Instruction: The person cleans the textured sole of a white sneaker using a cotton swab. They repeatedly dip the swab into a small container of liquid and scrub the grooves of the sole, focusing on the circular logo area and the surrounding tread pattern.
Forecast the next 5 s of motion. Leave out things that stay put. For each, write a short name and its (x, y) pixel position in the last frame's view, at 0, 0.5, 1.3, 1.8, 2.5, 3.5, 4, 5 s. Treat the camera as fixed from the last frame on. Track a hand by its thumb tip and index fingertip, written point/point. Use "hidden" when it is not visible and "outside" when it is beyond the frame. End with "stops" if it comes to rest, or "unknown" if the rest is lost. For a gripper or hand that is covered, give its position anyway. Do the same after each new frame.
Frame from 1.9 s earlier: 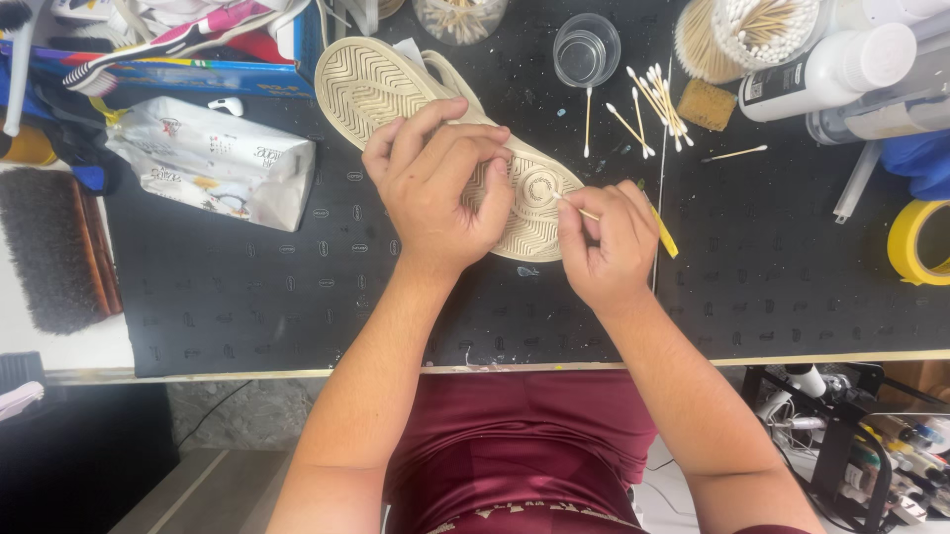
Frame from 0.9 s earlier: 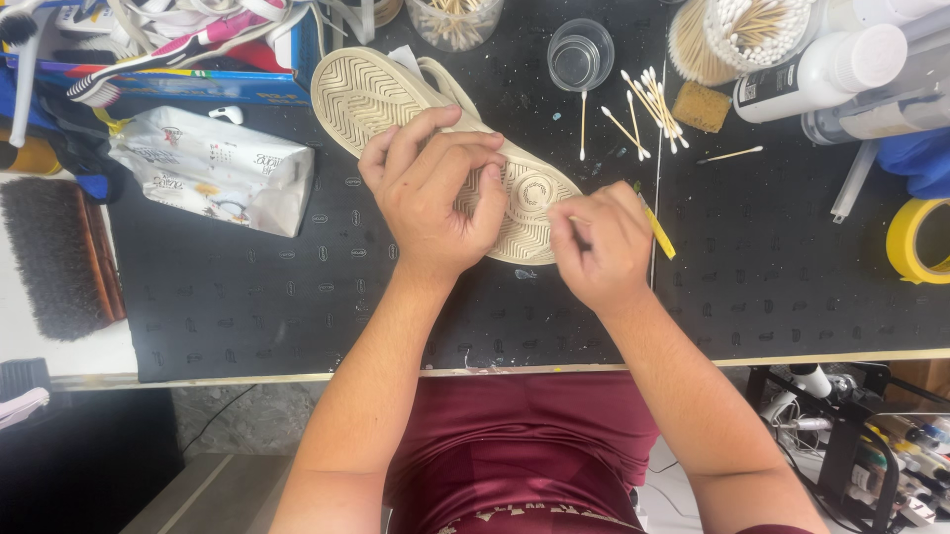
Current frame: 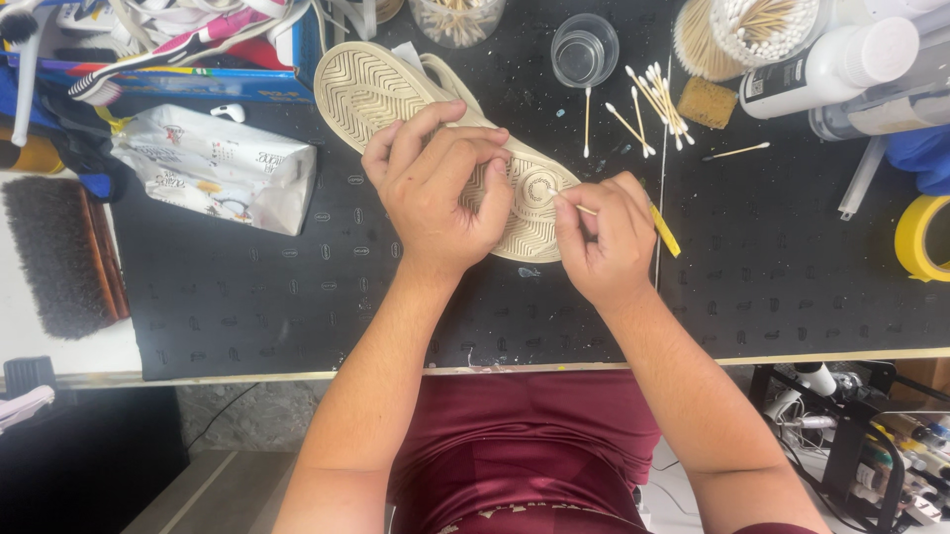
wooden cotton swab: (582, 208) (568, 219) (650, 101) (619, 72) (574, 215) (569, 213) (585, 202) (561, 196)
right hand: (560, 194)/(570, 199) (545, 204)/(555, 210) (622, 98)/(637, 99) (616, 64)/(634, 59) (570, 219)/(563, 200) (561, 209)/(560, 204) (574, 197)/(576, 191) (558, 199)/(559, 190)

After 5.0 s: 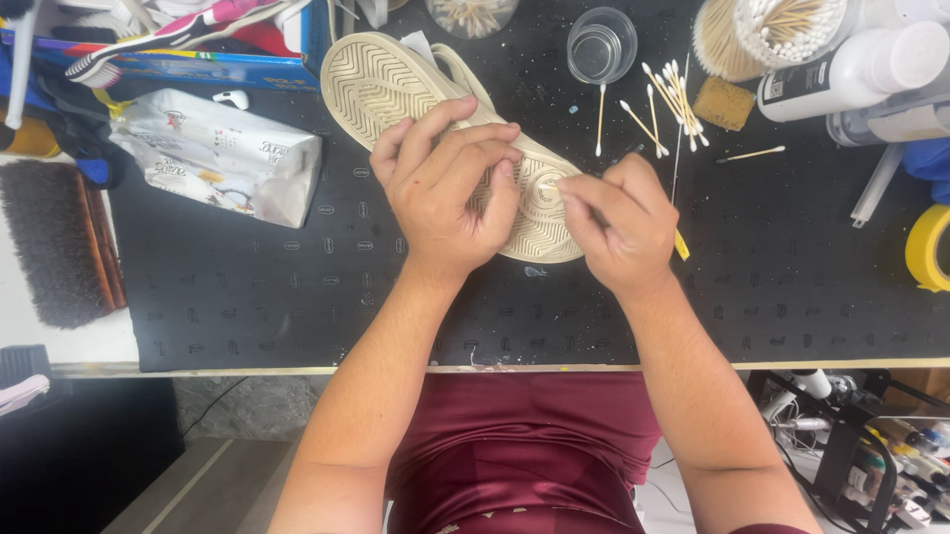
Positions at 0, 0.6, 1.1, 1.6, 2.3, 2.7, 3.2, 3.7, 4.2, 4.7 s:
white sneaker: (459, 145) (460, 143) (464, 146) (485, 147) (481, 150) (481, 147) (473, 142) stops
wooden cotton swab: (572, 190) (583, 211) (585, 214) (687, 150) (681, 156) hidden hidden hidden hidden hidden
wooden cotton swab: (600, 120) (600, 120) (600, 120) (600, 120) (600, 120) (600, 120) (600, 120) (626, 112) (651, 52) (632, 34)
left hand: (506, 158)/(512, 162) (504, 156)/(512, 157) (508, 160)/(517, 161) (524, 217)/(529, 152) (510, 187)/(497, 124) (507, 185)/(499, 120) (500, 180)/(496, 118) stops
right hand: (567, 192)/(570, 184) (571, 204)/(572, 196) (577, 207)/(582, 199) (678, 150)/(682, 142) (672, 149)/(671, 144) unknown

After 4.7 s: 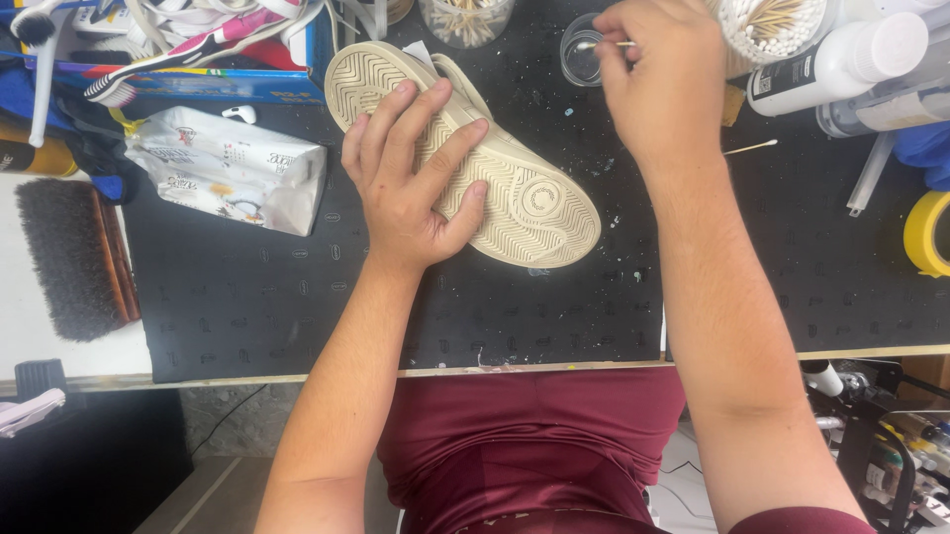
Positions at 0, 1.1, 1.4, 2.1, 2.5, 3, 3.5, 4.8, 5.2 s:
white sneaker: (462, 153) (471, 133) stops
wooden cotton swab: (612, 44) (614, 160) (614, 160) (603, 155) (598, 160) (599, 171) (590, 156) (622, 77) (615, 183)
left hand: (485, 184)/(483, 131) (497, 152)/(508, 102) (496, 153)/(503, 110) (490, 156)/(501, 116) (486, 155)/(500, 119) (485, 161)/(500, 121) (484, 159)/(499, 125) stops
right hand: (609, 48)/(606, 33) (600, 164)/(604, 157) (597, 165)/(597, 160) (579, 161)/(595, 158) (578, 162)/(595, 163) (579, 168)/(598, 167) (581, 156)/(597, 159) (631, 83)/(632, 85) (601, 182)/(604, 176)

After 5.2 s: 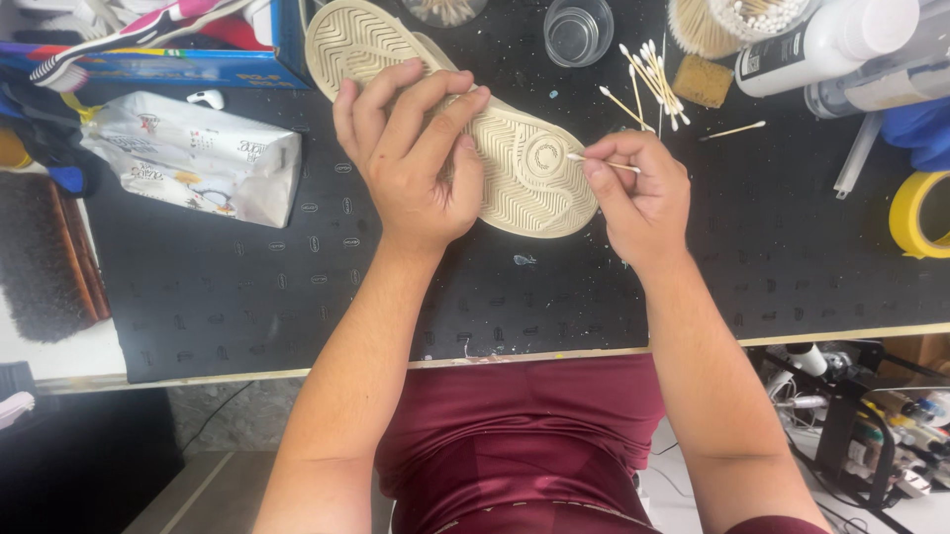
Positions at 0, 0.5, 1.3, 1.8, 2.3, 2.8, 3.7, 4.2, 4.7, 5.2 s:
wooden cotton swab: (606, 163) (599, 162) (601, 165) (592, 177) (596, 181) (593, 183) (587, 188) (578, 190) stops
right hand: (591, 163)/(594, 156) (580, 162)/(585, 156) (579, 162)/(586, 159) (575, 167)/(584, 165) (574, 171)/(582, 169) (572, 174)/(581, 178) (568, 177)/(577, 179) (559, 183)/(569, 185) (552, 184)/(562, 183) (554, 181)/(563, 178)

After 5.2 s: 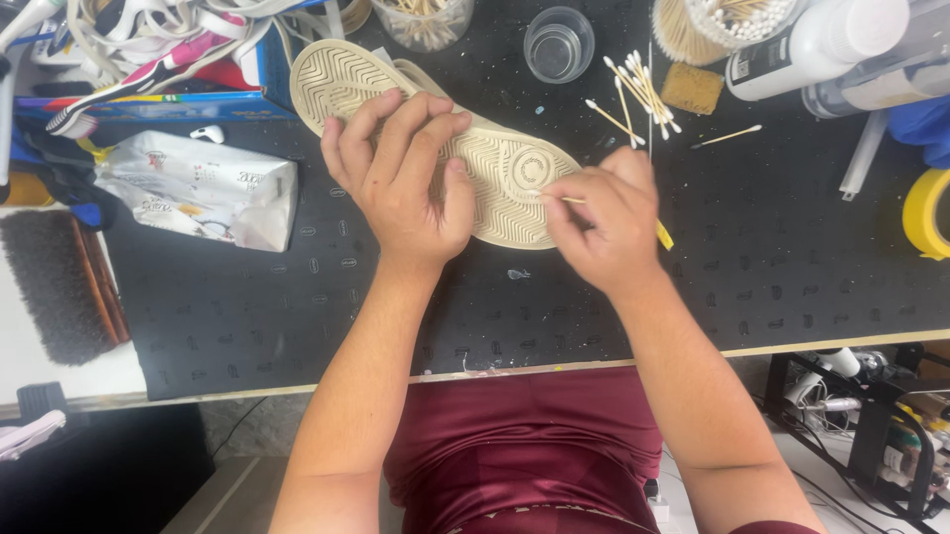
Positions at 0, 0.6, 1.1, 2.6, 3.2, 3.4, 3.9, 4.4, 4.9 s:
wooden cotton swab: (566, 199) (587, 187) (585, 193) (543, 189) (585, 164) (577, 157) (559, 155) (565, 148) (558, 155)
right hand: (543, 196)/(551, 194) (567, 181)/(574, 180) (566, 180)/(573, 181) (526, 178)/(531, 176) (569, 165)/(574, 162) (564, 159)/(565, 153) (544, 160)/(549, 154) (545, 151)/(558, 123) (536, 155)/(543, 149)

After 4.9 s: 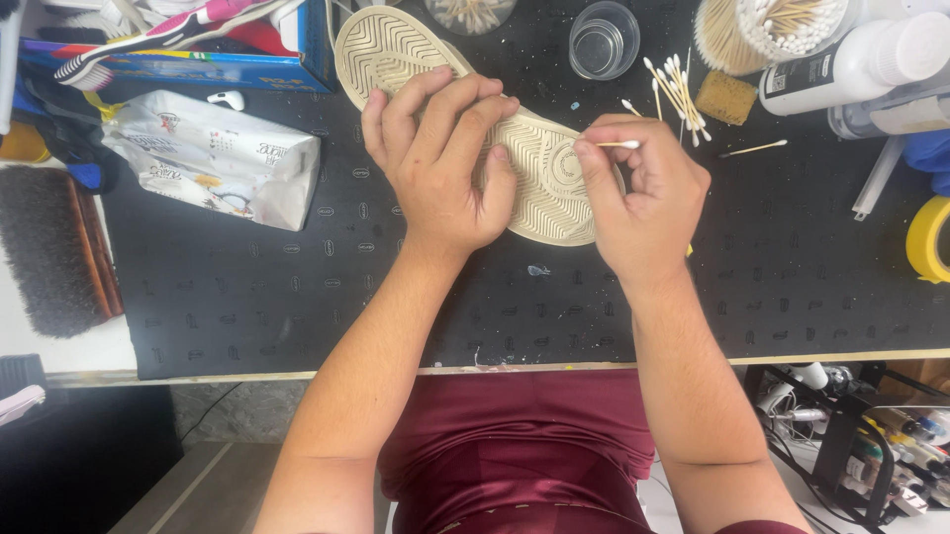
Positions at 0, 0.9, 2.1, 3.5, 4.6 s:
wooden cotton swab: (607, 144) (595, 181) (619, 148) (580, 149) (603, 180)
right hand: (584, 143)/(593, 137) (583, 176)/(588, 173) (597, 136)/(610, 139) (574, 144)/(577, 141) (593, 168)/(597, 171)

